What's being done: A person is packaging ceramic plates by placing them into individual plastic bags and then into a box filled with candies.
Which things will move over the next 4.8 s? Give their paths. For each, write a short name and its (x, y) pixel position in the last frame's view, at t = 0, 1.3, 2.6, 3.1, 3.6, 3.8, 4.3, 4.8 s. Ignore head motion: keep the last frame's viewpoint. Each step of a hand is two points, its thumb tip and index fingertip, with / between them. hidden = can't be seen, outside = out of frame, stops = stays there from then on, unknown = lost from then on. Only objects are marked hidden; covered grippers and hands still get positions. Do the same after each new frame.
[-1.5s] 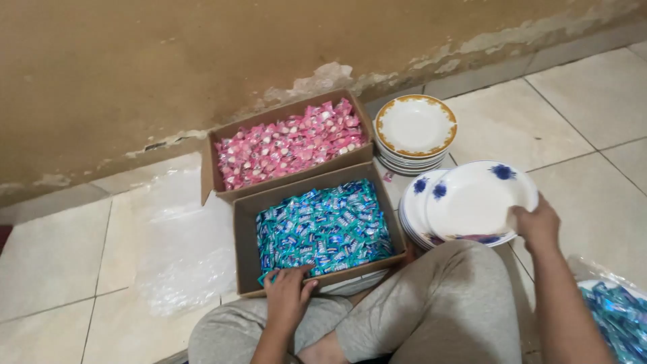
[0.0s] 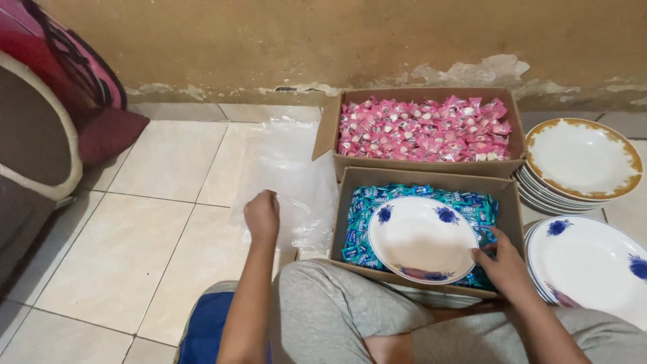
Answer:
white plate with blue flowers: (423, 240) (407, 238) (418, 278) (427, 257) (432, 248) (434, 241) (453, 270) (432, 282)
clear plastic bag: (288, 187) (403, 166) (405, 177) (407, 180) (405, 183) (409, 190) (441, 231) (419, 250)
left hand: (272, 198)/(272, 196) (356, 212)/(358, 199) (350, 219)/(362, 197) (364, 238)/(353, 214) (368, 249)/(356, 242) (373, 259)/(364, 253) (394, 298)/(395, 290) (380, 319)/(382, 313)
right hand: (476, 252)/(492, 230) (456, 236)/(474, 214) (471, 255)/(478, 219) (483, 252)/(488, 225) (487, 248)/(497, 226) (490, 253)/(499, 228) (489, 316)/(508, 297) (509, 317)/(508, 312)

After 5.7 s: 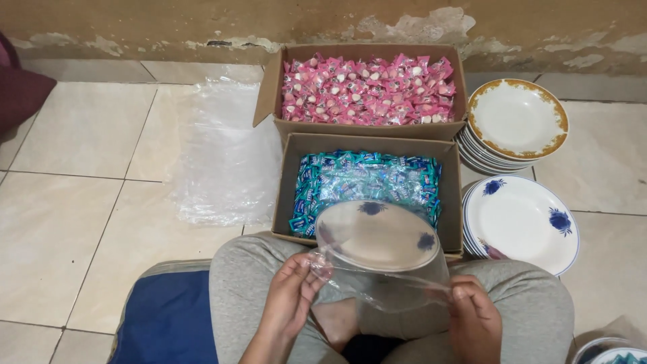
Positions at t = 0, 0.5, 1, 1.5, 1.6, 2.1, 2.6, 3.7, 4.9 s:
white plate with blue flowers: (377, 237) (373, 231) (374, 208) (370, 216) (371, 218) (375, 212) (376, 212) (380, 215) (377, 219)
clear plastic bag: (379, 243) (376, 251) (373, 226) (375, 234) (376, 235) (376, 223) (375, 228) (380, 220) (377, 223)
left hand: (303, 261)/(312, 259) (303, 256)/(309, 244) (326, 270)/(325, 264) (330, 259)/(329, 250) (331, 259)/(329, 254) (346, 271)/(317, 234) (329, 271)/(331, 262) (337, 253)/(327, 238) (317, 225)/(306, 210)
right hand: (457, 293)/(448, 297) (467, 267)/(449, 269) (410, 293)/(425, 264) (452, 262)/(439, 255) (453, 262)/(439, 255) (432, 274)/(440, 254) (421, 274)/(422, 261) (424, 266)/(437, 245) (438, 246)/(435, 234)

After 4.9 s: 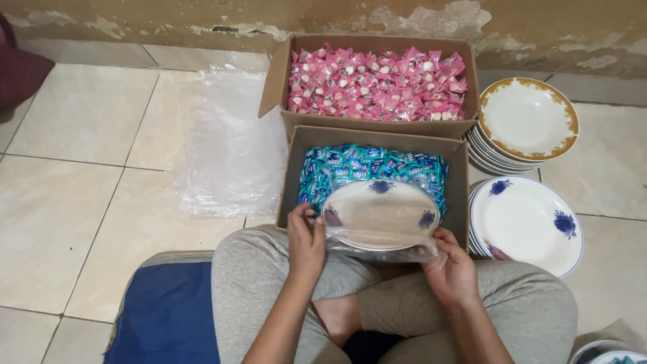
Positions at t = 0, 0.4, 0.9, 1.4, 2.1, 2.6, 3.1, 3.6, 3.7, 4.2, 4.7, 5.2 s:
blue wrapped candies: hidden hidden hidden hidden (443, 210) (436, 208) (372, 183) stops
blue wrapped candies: hidden hidden hidden hidden (309, 181) (310, 191) (298, 203) (301, 196) (301, 195) (315, 201) (345, 195) (378, 187)
left hand: (319, 220)/(308, 205) (357, 232)/(360, 221) (358, 211)/(362, 201) (323, 201)/(317, 194) (308, 194)/(308, 174) (303, 187)/(306, 179) (297, 186)/(305, 175) (289, 179)/(298, 173) (291, 180)/(298, 173) (302, 189)/(306, 176) (390, 228)/(400, 233) (322, 183)/(311, 182)
right hand: (440, 245)/(438, 233) (417, 259)/(412, 252) (414, 249)/(415, 244) (415, 217)/(421, 191) (447, 214)/(439, 204) (439, 212)/(431, 195) (411, 221)/(401, 216) (414, 227)/(414, 211) (427, 225)/(424, 223) (437, 210)/(432, 203) (440, 211)/(435, 204) (435, 216)/(427, 206)

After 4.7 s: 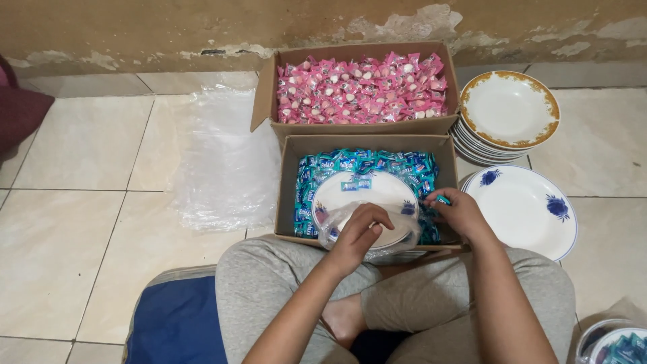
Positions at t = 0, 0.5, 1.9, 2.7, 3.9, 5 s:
blue wrapped candies: (336, 195) (368, 185) (368, 185) hidden hidden hidden
blue wrapped candies: (437, 200) (431, 206) (413, 208) hidden hidden hidden
blue wrapped candies: hidden hidden hidden (307, 203) (348, 216) hidden
left hand: (381, 224)/(392, 228) (315, 186)/(305, 187) (308, 203)/(308, 191) (313, 210)/(314, 195) (356, 225)/(362, 219) (312, 179)/(311, 182)
right hand: (433, 204)/(428, 198) (429, 209)/(421, 200) (401, 215)/(396, 203) (413, 199)/(415, 203) (432, 209)/(435, 207) (428, 207)/(432, 200)

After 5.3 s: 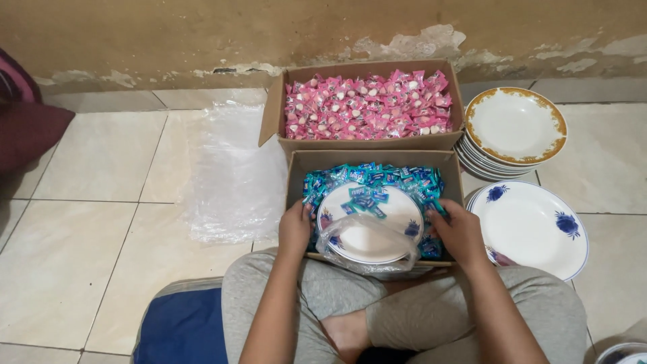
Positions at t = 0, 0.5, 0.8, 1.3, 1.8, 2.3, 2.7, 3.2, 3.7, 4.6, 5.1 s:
blue wrapped candies: (437, 209) (385, 246) (387, 238) hidden hidden hidden hidden hidden hidden hidden hidden
blue wrapped candies: hidden (306, 202) (306, 204) (306, 204) (306, 204) (328, 216) (376, 248) hidden hidden hidden hidden
blue wrapped candies: hidden hidden hidden hidden hidden hidden hidden hidden (310, 219) (300, 209) (302, 212)
left hand: (308, 207)/(312, 205) (307, 206)/(309, 195) (306, 208)/(309, 196) (305, 209)/(307, 196) (307, 210)/(308, 198) (330, 224)/(330, 207) (357, 235)/(361, 216) (328, 230)/(329, 230) (314, 232)/(307, 219) (306, 210)/(305, 209) (307, 213)/(307, 210)
right hand: (428, 217)/(427, 209) (401, 249)/(378, 232) (406, 238)/(388, 230) (419, 248)/(418, 209) (442, 229)/(439, 215) (446, 218)/(445, 203) (445, 217)/(441, 204) (444, 218)/(438, 206) (441, 218)/(438, 206) (440, 221)/(433, 200) (436, 240)/(428, 231)

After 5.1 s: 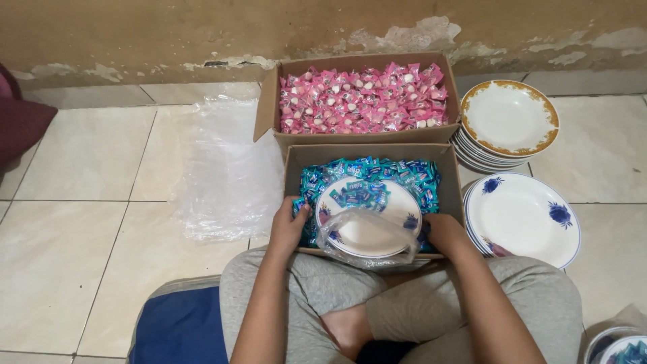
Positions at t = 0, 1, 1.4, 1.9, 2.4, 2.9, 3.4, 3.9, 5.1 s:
blue wrapped candies: (300, 206) (365, 233) hidden hidden hidden hidden hidden hidden hidden
blue wrapped candies: hidden (434, 214) (436, 213) (434, 210) (430, 208) (371, 232) hidden hidden hidden
left hand: (306, 208)/(305, 204) (361, 226)/(369, 206) (319, 205)/(326, 198) (306, 216)/(313, 211) (308, 216)/(309, 198) (314, 230)/(313, 214) (312, 223)/(311, 213) (303, 203)/(303, 195) (324, 227)/(319, 213)
right hand: (433, 232)/(424, 224) (433, 218)/(428, 208) (436, 217)/(430, 207) (439, 212)/(433, 204) (438, 211)/(431, 199) (404, 223)/(395, 217) (418, 230)/(406, 221) (431, 227)/(431, 218) (438, 220)/(437, 215)

